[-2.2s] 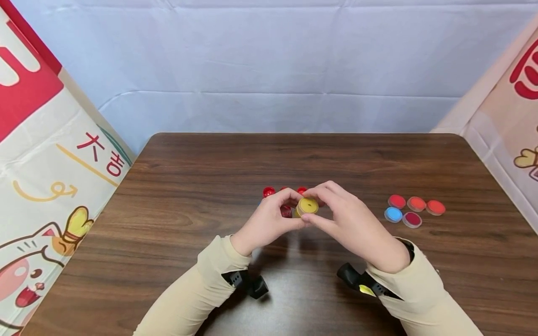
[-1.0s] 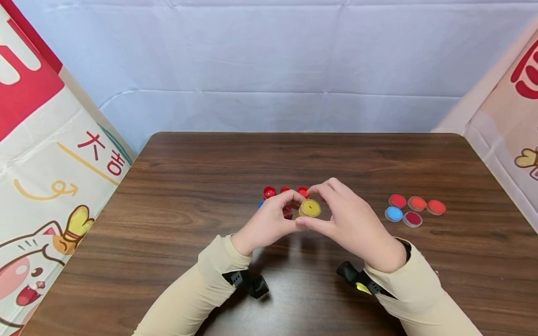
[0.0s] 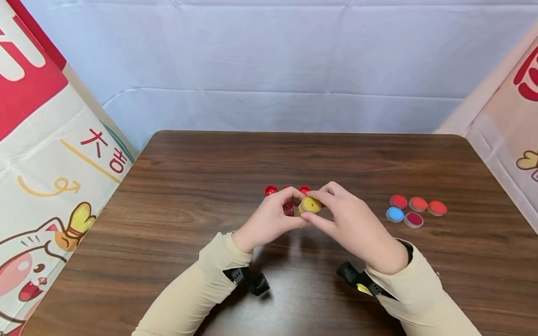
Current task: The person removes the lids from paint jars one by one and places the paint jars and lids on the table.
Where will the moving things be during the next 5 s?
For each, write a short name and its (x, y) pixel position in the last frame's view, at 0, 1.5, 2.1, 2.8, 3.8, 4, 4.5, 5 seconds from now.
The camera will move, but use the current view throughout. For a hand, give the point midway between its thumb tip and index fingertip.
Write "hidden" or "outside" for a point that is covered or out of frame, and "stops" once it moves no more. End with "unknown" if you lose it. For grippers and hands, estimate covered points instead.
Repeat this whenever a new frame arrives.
right hand: (311, 209) (313, 213) (313, 209) (316, 211) (318, 220) (315, 218) (316, 216) (317, 213)

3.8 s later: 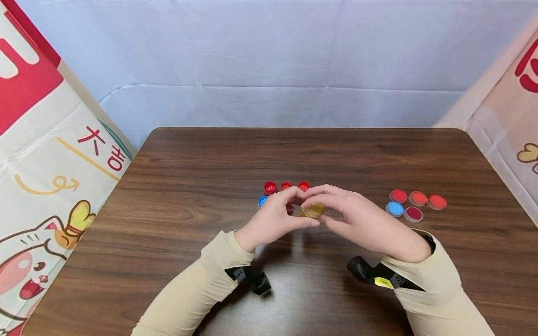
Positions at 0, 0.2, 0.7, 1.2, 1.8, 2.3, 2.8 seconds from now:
yellow jar lid: (314, 207) (313, 205) (313, 207) (315, 205) (316, 209) (321, 212) (376, 203)
right hand: (317, 216) (314, 214) (315, 212) (316, 209) (316, 213) (325, 212) (373, 203)

